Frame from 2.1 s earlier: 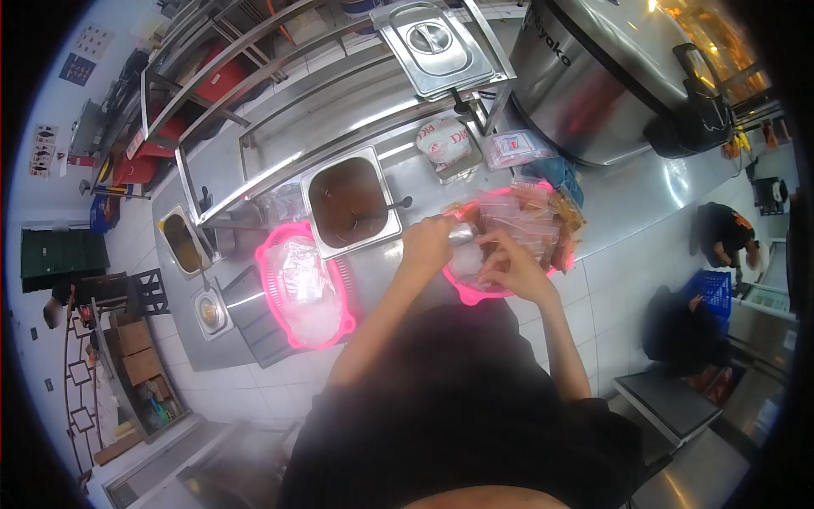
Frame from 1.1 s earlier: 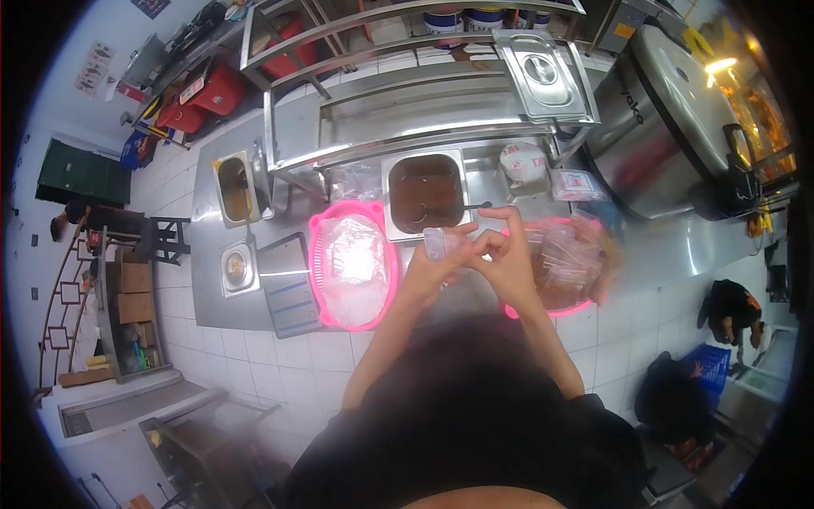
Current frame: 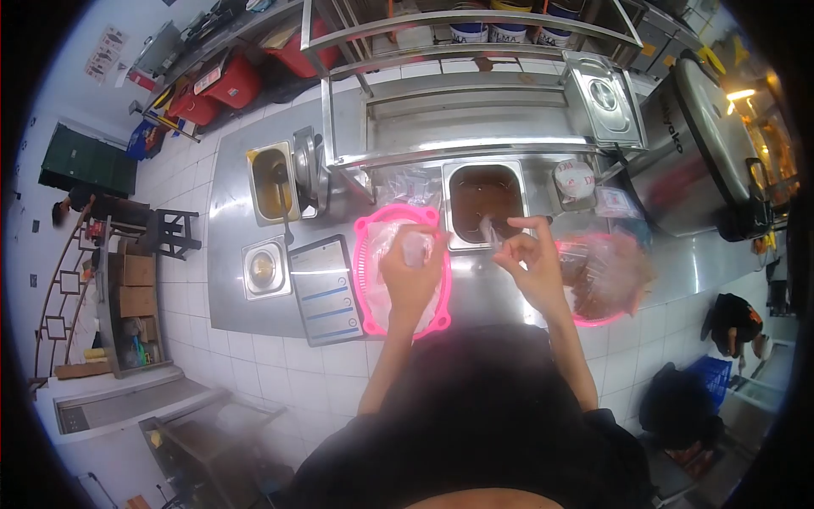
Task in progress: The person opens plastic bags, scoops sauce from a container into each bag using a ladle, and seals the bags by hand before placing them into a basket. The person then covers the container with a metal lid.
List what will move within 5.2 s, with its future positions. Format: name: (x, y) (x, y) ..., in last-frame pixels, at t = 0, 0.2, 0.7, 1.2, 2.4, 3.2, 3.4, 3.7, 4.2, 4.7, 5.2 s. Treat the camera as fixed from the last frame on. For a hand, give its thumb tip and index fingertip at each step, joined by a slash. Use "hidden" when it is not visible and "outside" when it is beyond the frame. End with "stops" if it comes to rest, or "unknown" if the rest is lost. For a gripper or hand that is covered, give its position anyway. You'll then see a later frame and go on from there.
black ladle: (523, 220) (523, 220) (523, 220) (523, 220) (510, 210) (545, 188) (565, 174) (570, 164) stops
bunch of empty clear plastic bags: (416, 248) (450, 257) (462, 249) (477, 248) (378, 242) (439, 215) (463, 202) (469, 190) (465, 178) (457, 180) (452, 190)
small clear plastic bag: (491, 233) (468, 233) (490, 234) (498, 244) (407, 232) (467, 209) (497, 201) (506, 191) (505, 177) (503, 178) (491, 180)
left hand: (444, 234)/(433, 222) (479, 254)/(474, 251) (478, 245)/(466, 246) (501, 262)/(501, 214) (420, 249)/(397, 206) (476, 224)/(459, 185) (503, 218)/(487, 178) (515, 211)/(499, 165) (513, 192)/(495, 142) (505, 196)/(489, 142) (502, 202)/(481, 143)
right hand: (497, 255)/(512, 220) (481, 256)/(491, 222) (504, 236)/(501, 208) (508, 249)/(510, 196) (513, 211)/(512, 195) (584, 187)/(596, 166) (603, 174)/(617, 154) (611, 168)/(627, 150) (621, 164)/(637, 159) (612, 171)/(617, 173) (606, 170)/(625, 147)

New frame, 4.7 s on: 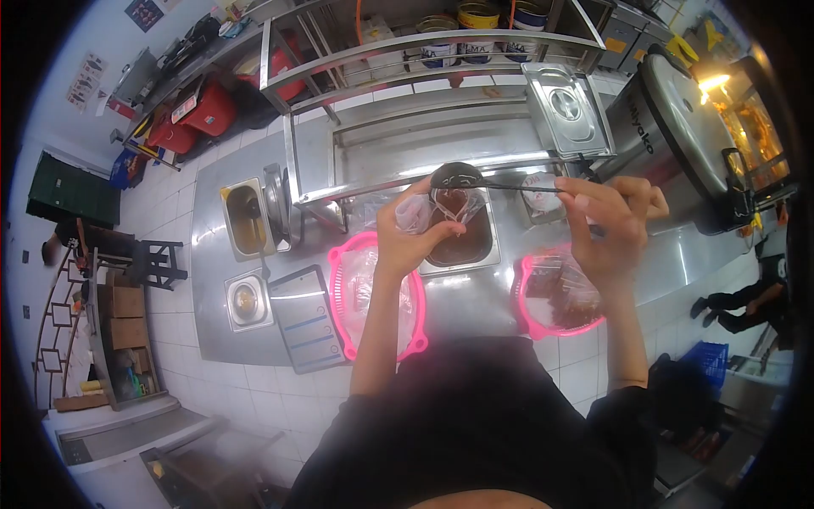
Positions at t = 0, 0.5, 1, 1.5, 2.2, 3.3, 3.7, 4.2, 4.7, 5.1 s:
black ladle: (515, 187) (524, 179) (499, 233) stops
bunch of empty clear plastic bags: (412, 214) (408, 224) (413, 240) (419, 254) (499, 265) (553, 312) (528, 308) (486, 302) (477, 298) (480, 299)
small clear plastic bag: (458, 207) (447, 210) (450, 223) (482, 239) (552, 263) (580, 327) (559, 321) (550, 280) (557, 270) (568, 275)
left hand: (461, 225)/(442, 173) (459, 231)/(435, 174) (461, 237)/(433, 195) (460, 238)/(444, 209) (529, 256)/(528, 252) (571, 323)/(573, 306) (546, 323)/(542, 305) (506, 297)/(502, 291) (498, 295)/(496, 287) (503, 294)/(503, 288)
right hand: (565, 194)/(567, 199) (564, 189)/(582, 163) (456, 253)/(494, 227) (502, 254)/(537, 227) (573, 266)/(602, 250) (588, 316)/(594, 293) (573, 299)/(576, 283) (557, 269)/(563, 249) (555, 258)/(549, 233) (559, 266)/(545, 245)

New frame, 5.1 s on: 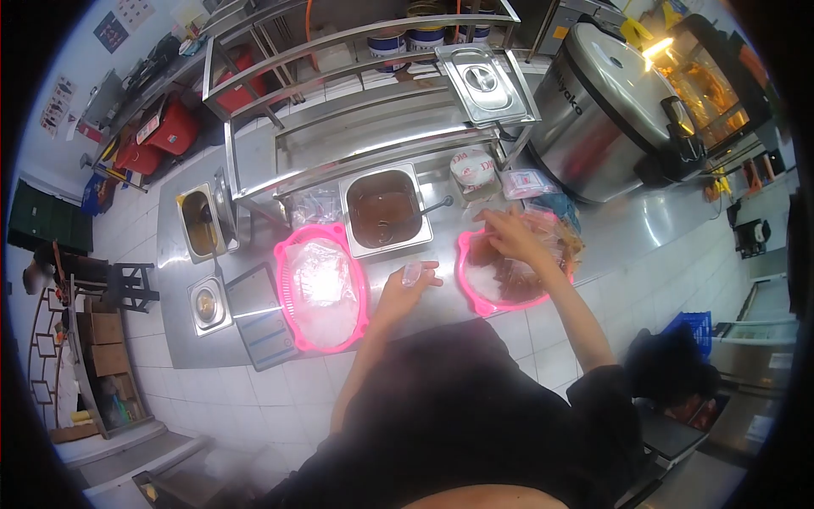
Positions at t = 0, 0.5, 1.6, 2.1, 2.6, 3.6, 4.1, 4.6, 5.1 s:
black ladle: (426, 210) (426, 210) (426, 210) (426, 210) (426, 210) (426, 210) (406, 218) (398, 207) (406, 215)
bunch of empty clear plastic bags: (411, 274) (400, 258) (342, 230) (298, 226) (341, 236) (354, 234) (288, 247) (287, 256) (285, 257)
small clear plastic bag: hidden hidden (373, 216) (369, 205) (370, 218) (368, 227) (308, 238) (308, 242) (302, 245)
left hand: (432, 266)/(436, 262) (399, 237)/(425, 231) (357, 215)/(372, 219) (338, 207)/(337, 206) (367, 228)/(367, 230) (385, 244)/(371, 202) (327, 245)/(305, 209) (319, 253)/(296, 220) (317, 254)/(292, 221)
right hand: (496, 237)/(478, 217) (458, 251)/(473, 206) (361, 258)/(365, 228) (390, 221)/(409, 183) (373, 231)/(375, 193) (382, 228)/(365, 179) (414, 216)/(409, 189) (402, 201)/(392, 189) (421, 212)/(427, 188)

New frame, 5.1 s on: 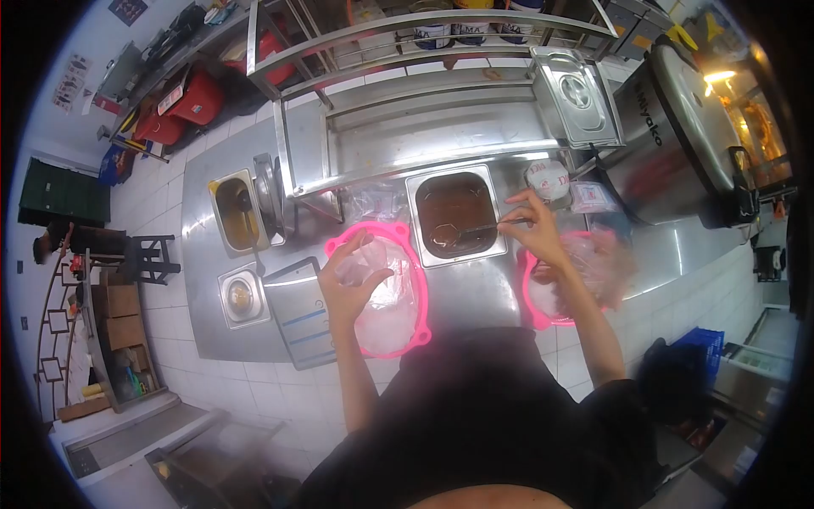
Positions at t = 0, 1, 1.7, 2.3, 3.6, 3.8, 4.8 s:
black ladle: (485, 228) (555, 178) (535, 184) (497, 224) hidden hidden hidden
bunch of empty clear plastic bags: (354, 270) (438, 210) (428, 213) (433, 237) (569, 309) stops
small clear plastic bag: (374, 257) (475, 206) (465, 205) (466, 228) (613, 327) (612, 321) (607, 327)
left hand: (391, 268)/(362, 229) (481, 228)/(472, 180) (473, 223)/(462, 179) (471, 241)/(454, 196) (592, 310)/(590, 305) (598, 318)/(592, 311) (591, 324)/(581, 323)
right hand: (501, 226)/(508, 201) (593, 188)/(618, 160) (572, 191)/(596, 175) (512, 225)/(527, 197) (624, 350)/(652, 335) (620, 343)/(643, 330) (615, 359)/(634, 342)

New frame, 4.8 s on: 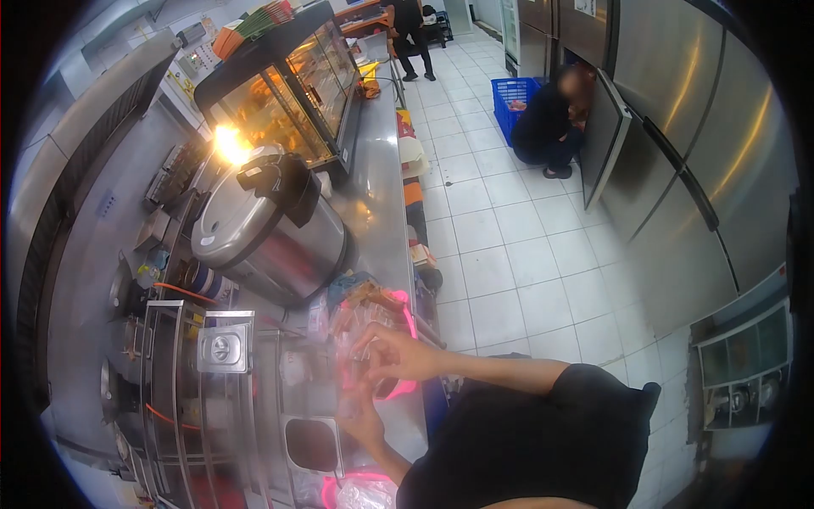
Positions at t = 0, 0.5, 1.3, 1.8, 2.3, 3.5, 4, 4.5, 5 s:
bunch of empty clear plastic bags: (347, 405) (352, 415) (348, 366) (351, 376) (339, 395) (340, 395) (332, 472) (317, 491) outside
small clear plastic bag: (352, 375) (368, 390) hidden hidden hidden (355, 378) hidden hidden hidden
small clear plastic bag: hidden hidden hidden hidden hidden hidden (345, 466) (300, 472) (308, 477)
left hand: (361, 380)/(363, 386) (361, 391)/(365, 392) (352, 346)/(358, 351) (347, 354)/(355, 362) (341, 373)/(341, 382) (336, 384)/(331, 385) (313, 465)/(317, 443) (307, 480)/(311, 470) (304, 492)/(302, 494)
right hand: (373, 372)/(359, 351) (373, 378)/(362, 353) (311, 104)/(324, 78) (298, 111)/(310, 87) (312, 122)/(323, 98) (363, 381)/(343, 369) (336, 453)/(310, 437) (333, 481)/(306, 481) (313, 467)/(285, 448)

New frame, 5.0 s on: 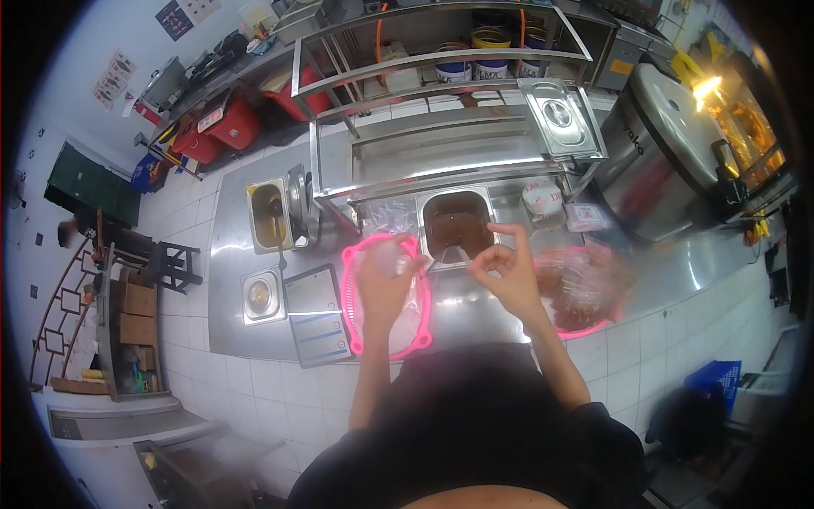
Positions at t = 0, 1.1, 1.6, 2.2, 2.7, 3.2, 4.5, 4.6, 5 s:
black ladle: (431, 258) (431, 258) (431, 258) (439, 235) (477, 236) (484, 238) (518, 148) (515, 154) (518, 155)
bunch of empty clear plastic bags: (385, 261) (420, 271) (422, 280) (366, 279) (368, 279) (371, 271) (427, 184) stops
small clear plastic bag: (452, 258) (452, 264) (437, 275) (390, 272) (394, 270) (394, 260) (462, 180) (460, 181) (451, 182)
left hand: (427, 255)/(419, 248) (437, 270)/(425, 266) (443, 290)/(434, 253) (397, 285)/(387, 251) (399, 284)/(391, 254) (402, 270)/(390, 242) (465, 190)/(452, 154) (464, 189)/(448, 155) (458, 193)/(444, 163)
right hand: (471, 267)/(487, 226) (463, 271)/(448, 258) (451, 278)/(437, 235) (445, 236)/(428, 216) (485, 226)/(490, 204) (512, 222)/(523, 209) (582, 152)/(617, 127) (573, 160)/(607, 138) (571, 153)/(599, 131)

